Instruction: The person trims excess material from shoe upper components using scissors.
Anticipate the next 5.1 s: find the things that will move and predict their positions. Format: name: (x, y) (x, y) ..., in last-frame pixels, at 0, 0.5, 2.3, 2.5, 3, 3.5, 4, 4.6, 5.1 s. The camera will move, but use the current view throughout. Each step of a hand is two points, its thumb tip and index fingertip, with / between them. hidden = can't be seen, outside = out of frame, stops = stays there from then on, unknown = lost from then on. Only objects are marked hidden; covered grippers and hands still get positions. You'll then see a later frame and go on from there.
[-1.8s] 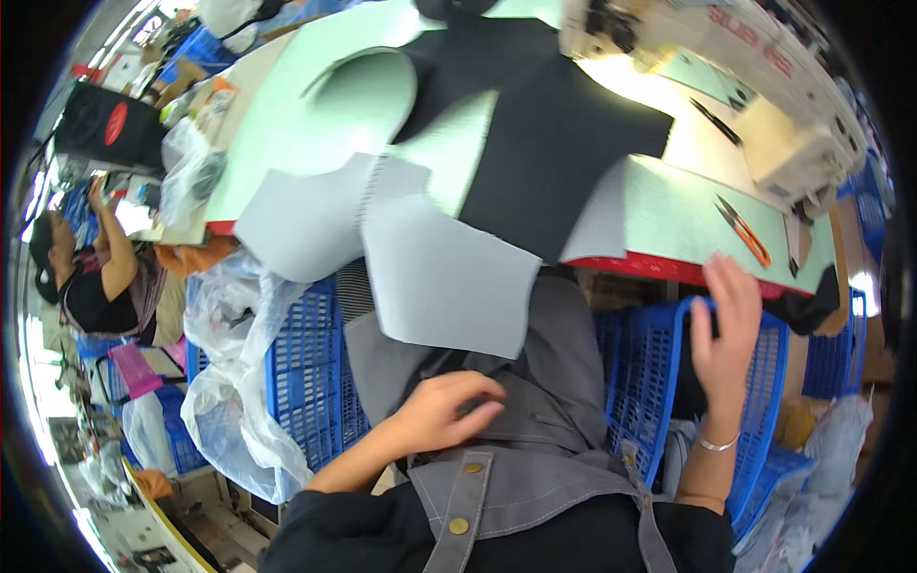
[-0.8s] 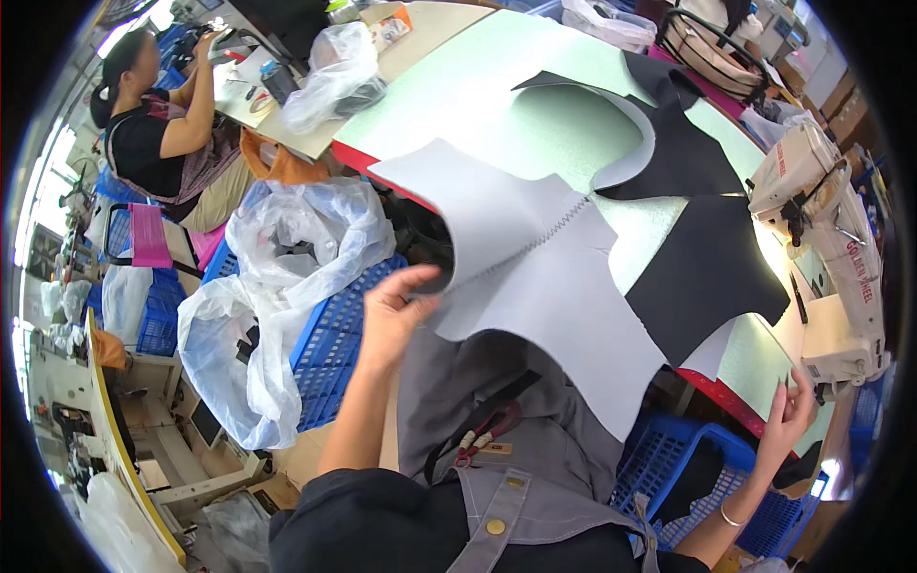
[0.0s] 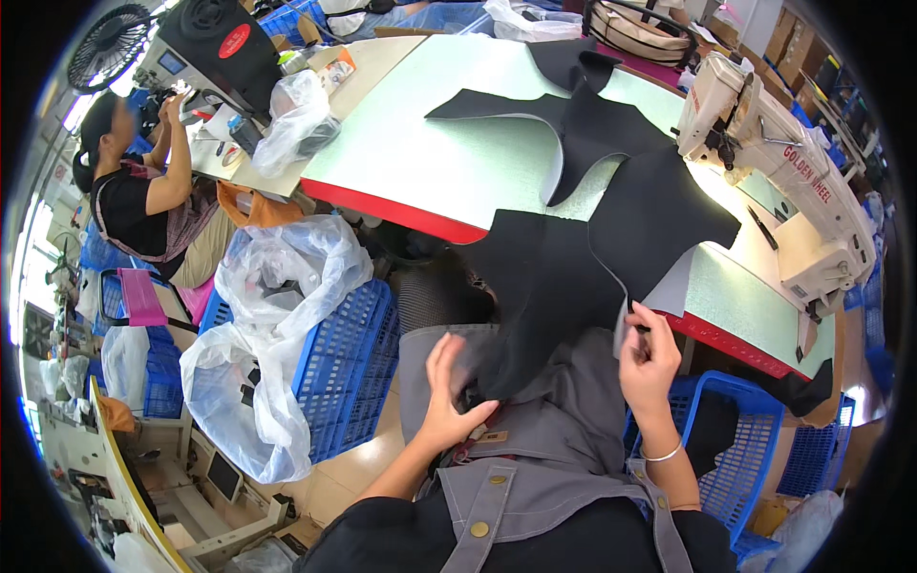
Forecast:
orange-handled thread snips: (635, 341) (634, 231) (494, 278) (470, 435) (515, 339) (586, 329) (532, 278) (473, 422) (485, 436)
black and grey shoe upper: (552, 286) (543, 289) (471, 337) hidden hidden hidden hidden hidden hidden
black and grey shoe upper: (580, 132) (580, 132) (531, 177) (491, 307) (485, 369) (486, 370) (489, 375) (429, 363) hidden
black and grey shoe upper: (573, 63) (573, 63) (573, 63) (573, 63) (573, 63) (573, 63) (573, 63) (535, 267) (516, 321)
left hand: (491, 394)/(462, 341) (488, 371)/(485, 365) (477, 414)/(482, 378) (466, 429)/(476, 385) (456, 431)/(456, 417) (443, 446)/(445, 418) (446, 452)/(451, 428) (458, 414)/(473, 399) (467, 420)/(468, 405)
right hand: (632, 334)/(637, 305) (659, 249)/(644, 206) (515, 269)/(504, 250) (489, 428)/(475, 405) (540, 317)/(511, 275) (579, 344)/(593, 291) (557, 275)/(555, 272) (497, 385)/(491, 380) (485, 413)/(470, 391)

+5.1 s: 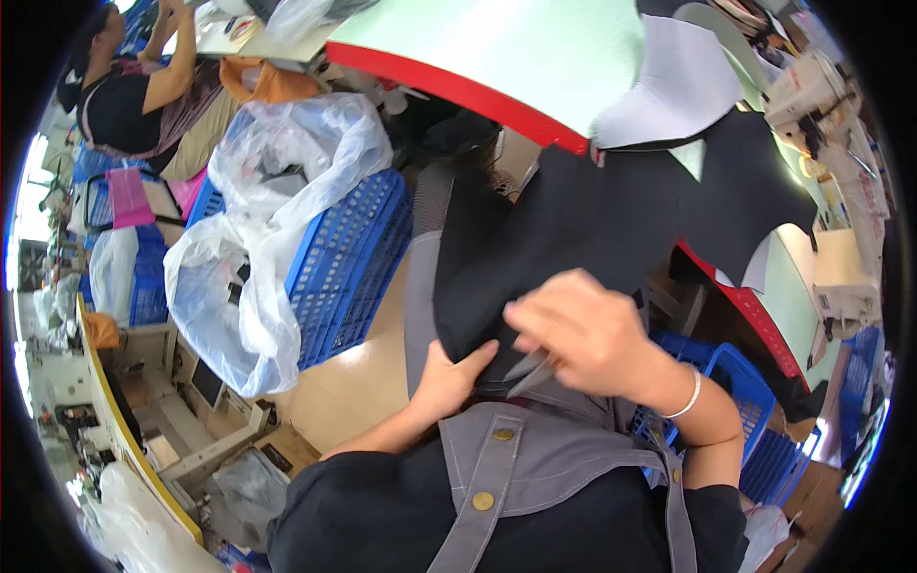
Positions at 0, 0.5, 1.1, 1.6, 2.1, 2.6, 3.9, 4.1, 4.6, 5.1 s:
orange-handled thread snips: (534, 370) (470, 312) (449, 304) (614, 343) (617, 206) (582, 192) (574, 347) (600, 323) (644, 181) (639, 183)
black and grey shoe upper: (559, 236) (510, 219) (507, 222) (504, 277) (506, 285) (501, 283) hidden hidden hidden hidden
black and grey shoe upper: (673, 89) (673, 89) (673, 89) (673, 89) (673, 89) (661, 98) (543, 274) (530, 279) (532, 271) (527, 267)
black and grey shoe upper: hidden hidden hidden (716, 39) (716, 39) (716, 39) (716, 39) (716, 39) (716, 39) (670, 88)
left hand: (495, 341)/(496, 323) (488, 348)/(484, 327) (477, 334)/(480, 306) (445, 363)/(445, 327) (448, 379)/(445, 345) (452, 379)/(449, 344) (474, 372)/(472, 325) (466, 371)/(464, 316) stops
right hand: (533, 339)/(525, 310) (476, 319)/(431, 296) (460, 285)/(434, 266) (591, 363)/(588, 321) (629, 223)/(641, 200) (595, 198)/(598, 175) (574, 324)/(571, 290) (579, 310)/(551, 281) (665, 191)/(667, 169) (655, 195)/(660, 186)

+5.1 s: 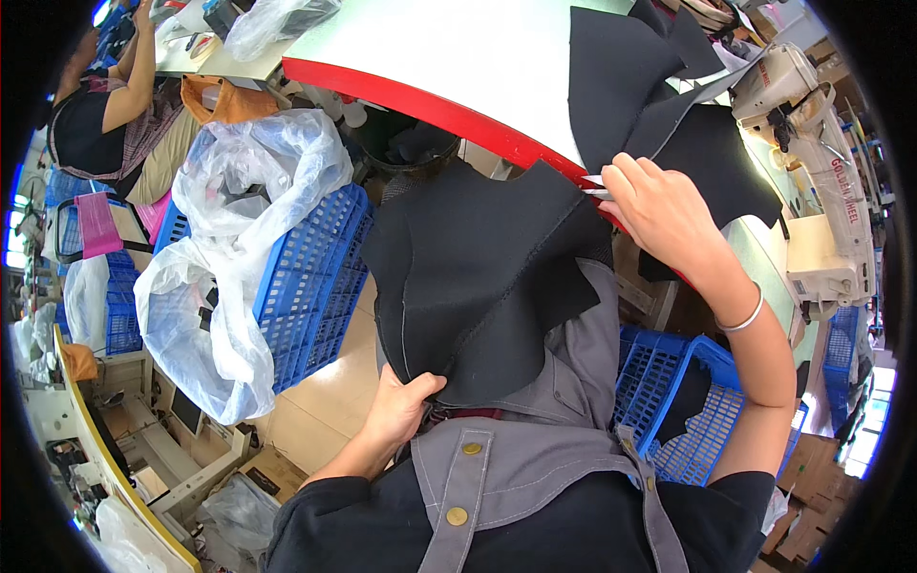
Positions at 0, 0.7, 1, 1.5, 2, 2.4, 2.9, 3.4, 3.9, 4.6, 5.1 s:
orange-handled thread snips: (600, 188) (605, 201) (535, 211) (471, 430) (518, 206) (527, 283) (572, 188) (572, 153) (468, 399) (408, 300) (557, 302)
black and grey shoe upper: (487, 286) (473, 281) (448, 290) hidden hidden hidden hidden hidden hidden hidden hidden
black and grey shoe upper: (630, 89) (632, 96) (585, 86) (492, 258) (483, 292) (470, 286) (490, 280) (477, 286) hidden hidden hidden
black and grey shoe upper: (683, 40) (683, 40) (683, 40) (683, 40) (683, 40) (683, 40) (683, 40) (605, 84) (493, 253) (521, 270) (465, 304)
left hand: (442, 383)/(435, 332) (439, 374)/(432, 324) (443, 379)/(436, 331) (461, 359)/(462, 333) (449, 404)/(438, 341) (442, 392)/(427, 344) (442, 395)/(439, 355) (437, 401)/(433, 352) (453, 382)/(468, 355) (460, 398)/(443, 357) (436, 398)/(421, 358)
right hand: (617, 198)/(622, 189) (611, 199)/(618, 184) (566, 210)/(562, 193) (478, 406)/(467, 386) (514, 226)/(526, 199) (511, 246)/(505, 192) (596, 194)/(596, 187) (588, 151)/(588, 134) (481, 367)/(476, 366) (430, 288)/(418, 244) (562, 293)/(569, 258)

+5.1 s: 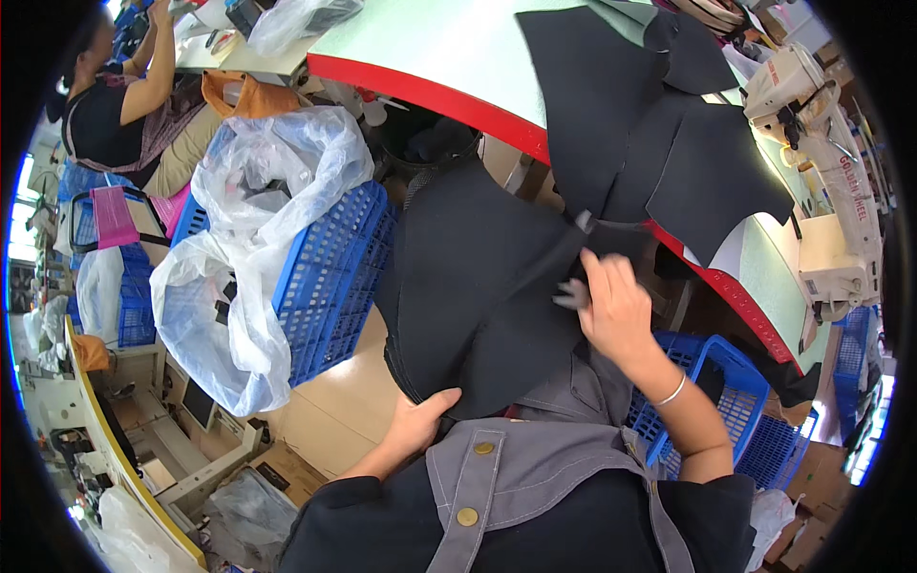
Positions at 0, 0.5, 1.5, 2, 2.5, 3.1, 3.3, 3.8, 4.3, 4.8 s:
orange-handled thread snips: (576, 295) (608, 230) (474, 334) (487, 368) (493, 419) (633, 187) (610, 174) (587, 159) (447, 339) (505, 372)
black and grey shoe upper: (487, 294) (482, 294) (424, 283) hidden hidden hidden hidden hidden hidden hidden
black and grey shoe upper: (609, 115) (609, 115) (541, 156) (518, 226) (510, 245) (510, 254) (506, 261) (501, 258) (410, 244) hidden
black and grey shoe upper: (685, 50) (685, 50) (685, 50) (685, 50) (685, 50) (685, 50) (685, 50) (649, 75) (540, 150) (488, 260)
left hand: (455, 391)/(441, 352) (451, 396)/(433, 350) (450, 376)/(446, 343) (470, 372)/(477, 344) (477, 364)/(482, 340) (464, 367)/(455, 325) (462, 369)/(453, 326) (456, 367)/(452, 330) (471, 371)/(469, 331) (452, 367)/(460, 342)
right hand: (581, 287)/(587, 251) (609, 246)/(615, 212) (506, 282)/(497, 256) (515, 354)/(506, 344) (507, 396)/(487, 382) (623, 208)/(644, 173) (618, 190)/(628, 166) (597, 174)/(605, 157) (482, 299)/(482, 293) (520, 367)/(495, 352)

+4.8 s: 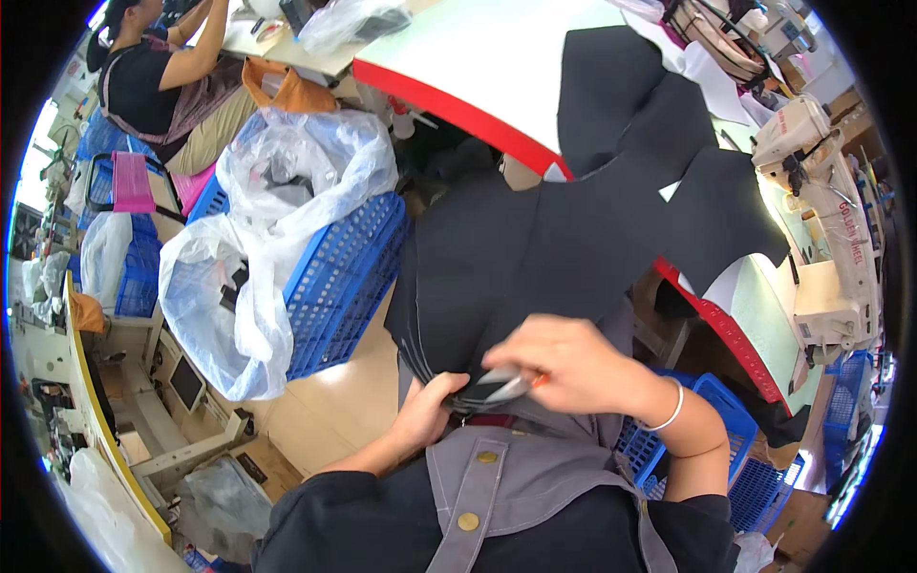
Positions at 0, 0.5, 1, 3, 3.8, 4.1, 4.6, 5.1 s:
orange-handled thread snips: (512, 382) (600, 338) (607, 217) (642, 265) (595, 208) (588, 179) (632, 131) (613, 138)
black and grey shoe upper: (516, 272) (496, 291) (509, 302) hidden hidden hidden hidden hidden
black and grey shoe upper: (628, 103) (628, 103) (628, 103) (524, 292) (504, 286) (488, 285) (457, 294) (466, 207)
black and grey shoe upper: (709, 74) (709, 74) (709, 74) (709, 74) (709, 74) (632, 107) (625, 74) (657, 109)
left hand: (458, 374)/(468, 353) (461, 392)/(458, 351) (457, 393)/(452, 351) (452, 385)/(449, 353) (445, 381)/(445, 352) (455, 379)/(450, 340) (429, 376)/(430, 347) (422, 322)/(470, 272)
right hand: (526, 380)/(505, 362) (589, 346)/(576, 310) (632, 226)/(630, 207) (650, 258)/(665, 229) (589, 219)/(587, 149) (608, 171)/(595, 158) (647, 118)/(638, 105) (631, 24)/(641, 18)

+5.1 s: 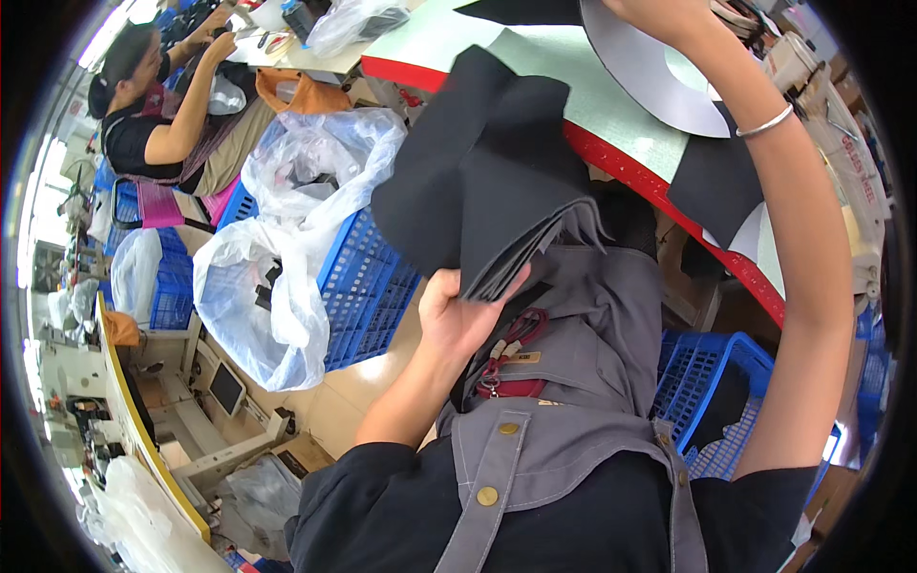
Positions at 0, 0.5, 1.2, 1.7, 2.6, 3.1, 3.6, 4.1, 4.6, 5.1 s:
orange-handled thread snips: (609, 98) (594, 107) (569, 314) (572, 317) (513, 327) (671, 349) (667, 84) (675, 111) (657, 111) (655, 103)
black and grey shoe upper: (480, 172) (487, 250) (496, 262) (513, 300) hidden hidden hidden hidden hidden hidden
black and grey shoe upper: (645, 64) (637, 85) (571, 170) (573, 181) (558, 144) (624, 166) (620, 154) (616, 150) (598, 144) (585, 160)
left hand: (449, 280)/(491, 232) (514, 334)/(512, 312) (505, 329)/(477, 282) (496, 254)/(447, 241) (503, 240)/(526, 245) (530, 250)/(534, 286) (522, 260)/(537, 255) (508, 261)/(523, 257) (500, 253)/(515, 247) (470, 241)/(486, 237)
right hand: outside (601, 88)/(601, 87) (580, 308)/(580, 282) (587, 313)/(582, 282) (528, 308)/(542, 249) (701, 319)/(686, 289) (679, 95)/(685, 82) (683, 127)/(690, 109) (661, 123)/(675, 112) (670, 112)/(674, 99)

